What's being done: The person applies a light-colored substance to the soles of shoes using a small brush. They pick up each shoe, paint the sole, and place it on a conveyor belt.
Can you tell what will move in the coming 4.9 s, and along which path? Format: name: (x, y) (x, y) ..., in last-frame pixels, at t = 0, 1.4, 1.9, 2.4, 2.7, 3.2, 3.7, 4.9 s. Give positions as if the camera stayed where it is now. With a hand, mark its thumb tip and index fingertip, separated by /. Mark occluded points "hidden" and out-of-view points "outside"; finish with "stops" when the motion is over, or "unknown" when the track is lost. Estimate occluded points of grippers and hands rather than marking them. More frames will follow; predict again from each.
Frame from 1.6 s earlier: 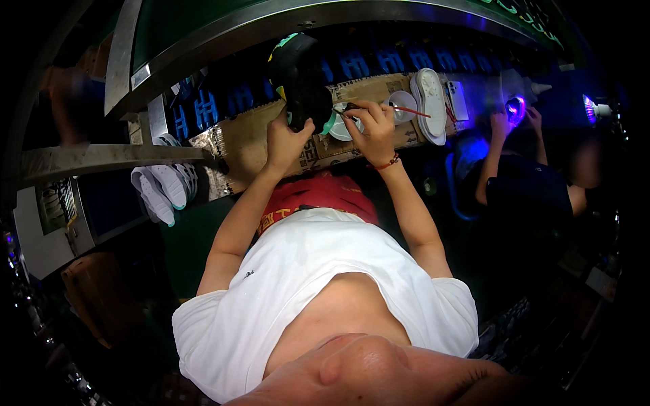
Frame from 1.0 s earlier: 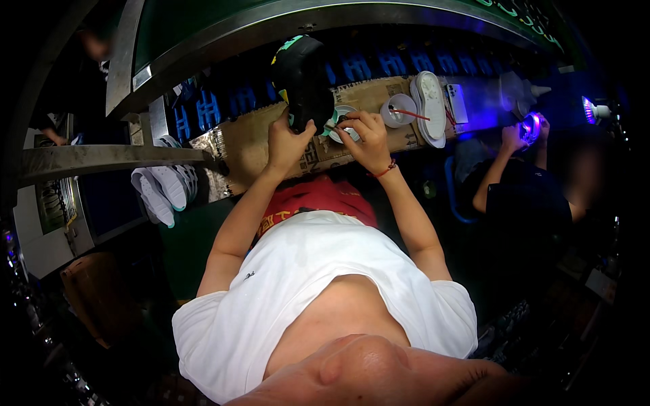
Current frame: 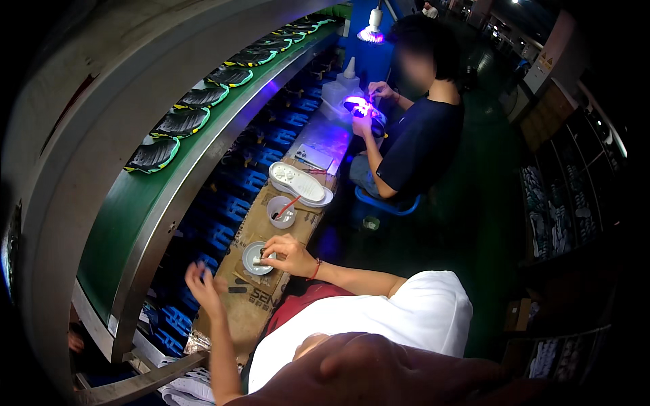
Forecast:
small brush: (263, 258) (246, 301) (245, 305) (248, 305) (248, 307) (250, 304) (248, 306) (252, 299)
white shoe sole with teal heel: hidden (196, 387) (201, 390) (202, 389) (200, 388) (195, 393) (221, 401) (212, 307)
left hand: (202, 273)/(190, 266) (220, 387)/(217, 388) (224, 401)/(223, 393) (222, 394)/(223, 392) (223, 388)/(223, 389) (220, 394)/(218, 395) (252, 401)/(248, 401) (229, 324)/(236, 316)
right hand: (265, 260)/(267, 256) (251, 299)/(248, 295) (249, 303)/(247, 299) (252, 304)/(250, 300) (252, 306)/(250, 302) (254, 303)/(252, 299) (253, 305)/(251, 301) (256, 300)/(256, 296)

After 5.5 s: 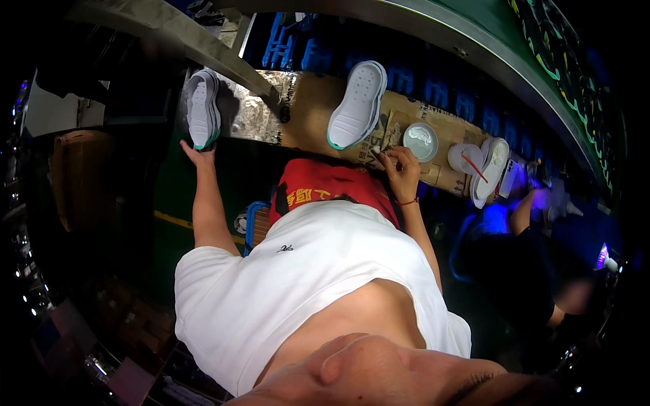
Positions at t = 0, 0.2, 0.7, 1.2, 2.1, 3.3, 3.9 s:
small brush: (380, 154) (379, 151) (383, 152) (384, 154) (394, 164) (398, 162) (402, 164)
white shoe sole with teal heel: (357, 105) (357, 105) (357, 105) (357, 105) (341, 101) (369, 88) (382, 100)
white shoe sole with teal heel: (202, 109) (202, 106) (243, 140) (283, 101) (330, 110) stops
left hand: (183, 140)/(197, 139) (195, 128)/(203, 130) (242, 169)/(246, 163) (275, 131)/(270, 126) (326, 108)/(329, 95) (353, 115)/(344, 70) (363, 115)/(354, 71)
right hand: (383, 157)/(387, 156) (383, 156)/(387, 155) (386, 156)/(389, 155) (387, 159)/(391, 157) (396, 167)/(399, 167) (400, 166)/(403, 166) (401, 165)/(404, 164)

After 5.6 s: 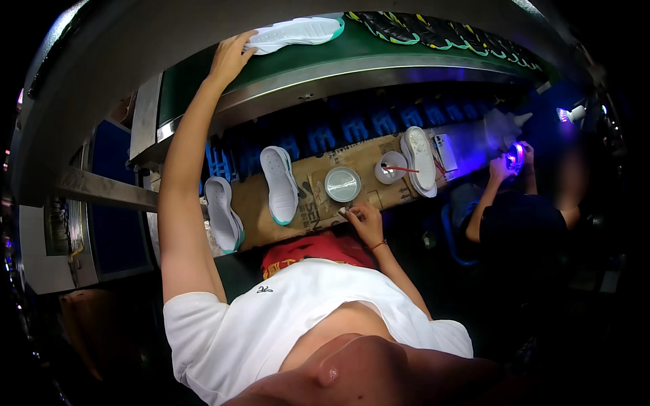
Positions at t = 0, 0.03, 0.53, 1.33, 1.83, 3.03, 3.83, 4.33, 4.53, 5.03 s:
small brush: (346, 212) (347, 212) (354, 211) (339, 213) (324, 210) (347, 211) (345, 203) (340, 185) stops
white shoe sole with teal heel: (292, 33) (294, 32) (311, 29) hidden hidden (290, 55) hidden hidden hidden hidden
white shoe sole with teal heel: (279, 185) (279, 185) (279, 185) (279, 185) (279, 185) (279, 185) (279, 185) (279, 185) (281, 183) (266, 183)
left hand: (257, 50)/(258, 38) (262, 48)/(260, 40) (310, 41)/(311, 26) (225, 157)/(237, 146) (227, 201)/(231, 201) (283, 92)/(282, 58) (328, 90)/(324, 64) (272, 202)/(264, 198) (270, 199)/(264, 194) (275, 205)/(276, 198)
right hand: (348, 213)/(352, 212) (349, 213)/(353, 212) (355, 212)/(359, 210) (343, 215)/(346, 212) (328, 211)/(331, 208) (349, 212)/(353, 210) (350, 204)/(353, 201) (340, 188)/(344, 187) stops

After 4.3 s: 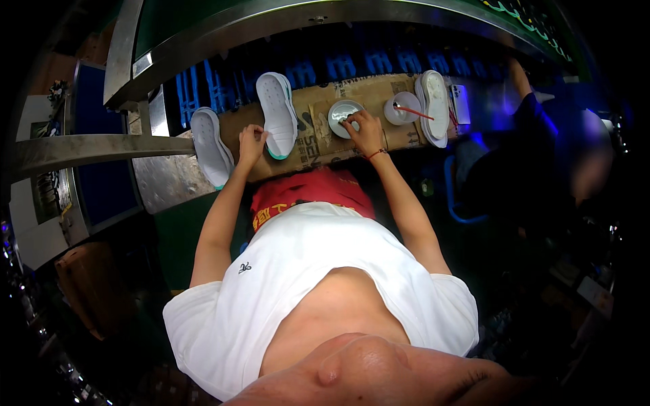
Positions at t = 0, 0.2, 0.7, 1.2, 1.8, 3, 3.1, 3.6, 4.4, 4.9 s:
small brush: (345, 121) (347, 120) (346, 120) (350, 116) (326, 125) (330, 123) (336, 118) (396, 120) (355, 128) (345, 118)
white shoe sole with teal heel: (277, 115) (278, 115) (261, 115) (268, 103) (278, 109) (284, 103) (288, 104) outside hidden hidden
left hand: (266, 134)/(258, 130) (265, 131)/(258, 126) (271, 139)/(272, 131) (290, 122)/(282, 113) (302, 123)/(293, 107) (307, 119)/(298, 103) (308, 118)/(299, 102) outside (202, 167)/(195, 167) (198, 167)/(193, 169)
right hand: (344, 123)/(349, 123) (346, 123)/(350, 122) (343, 124)/(346, 123) (350, 121)/(354, 118) (330, 129)/(333, 124) (336, 128)/(340, 122) (340, 125)/(344, 119) (395, 129)/(403, 126) (357, 130)/(361, 128) (343, 121)/(346, 120)

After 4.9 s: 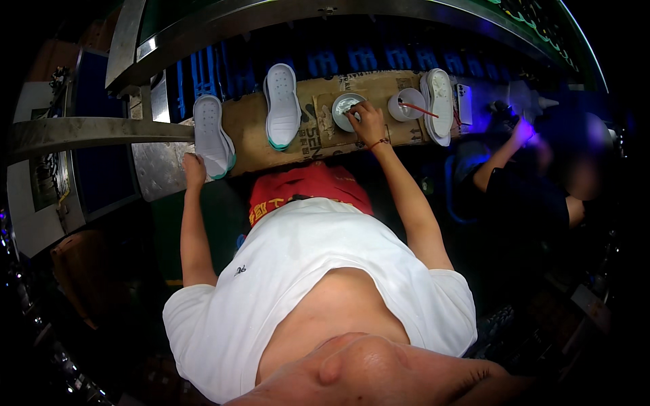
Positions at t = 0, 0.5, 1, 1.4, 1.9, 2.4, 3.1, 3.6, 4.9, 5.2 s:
small brush: (350, 112) (354, 109) (333, 123) (325, 122) (339, 109) (328, 123) (392, 108) (359, 128) (353, 112) (348, 111)
white shoe sole with teal heel: (212, 136) (223, 120) (280, 68) (289, 67) (295, 67) (296, 66) outside outside hidden hidden
white shoe sole with teal heel: (282, 106) (282, 106) (282, 106) (282, 106) (282, 106) (282, 106) (282, 106) (280, 105) (241, 116) (245, 114)
left hand: (199, 155)/(194, 156) (241, 152)/(234, 136) (297, 113)/(286, 100) (301, 115)/(288, 101) (304, 117)/(292, 98) (305, 115)/(295, 96) outside (269, 121)/(257, 115) (265, 126)/(253, 118) (266, 127)/(255, 118)
right hand: (348, 115)/(351, 114) (352, 113)/(356, 112) (341, 125)/(346, 120) (330, 127)/(335, 120) (344, 118)/(347, 111) (335, 127)/(339, 121) (394, 120)/(402, 118) (354, 133)/(358, 131) (348, 112)/(353, 112) (346, 115)/(350, 114)

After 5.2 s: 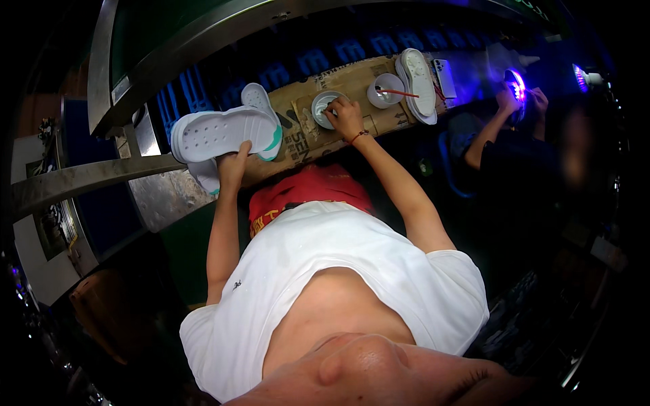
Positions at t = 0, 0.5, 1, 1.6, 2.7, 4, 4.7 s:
small brush: (327, 110) (334, 110) (301, 129) (306, 119) (327, 107) (331, 108) (332, 110)
white shoe sole with teal heel: (225, 134) (233, 125) (246, 123) (253, 121) (262, 102) hidden hidden
white shoe sole with teal heel: (204, 176) (204, 176) (204, 176) (204, 176) (204, 176) (202, 156) (225, 109)
left hand: (248, 142)/(237, 135) (258, 127)/(248, 119) (273, 122)/(255, 107) (281, 122)/(265, 105) (288, 115)/(277, 97) (202, 177)/(193, 172) (251, 138)/(246, 131)
right hand: (326, 113)/(329, 112) (334, 110)/(337, 108) (307, 131)/(309, 125) (312, 122)/(315, 116) (334, 113)/(338, 107) stops

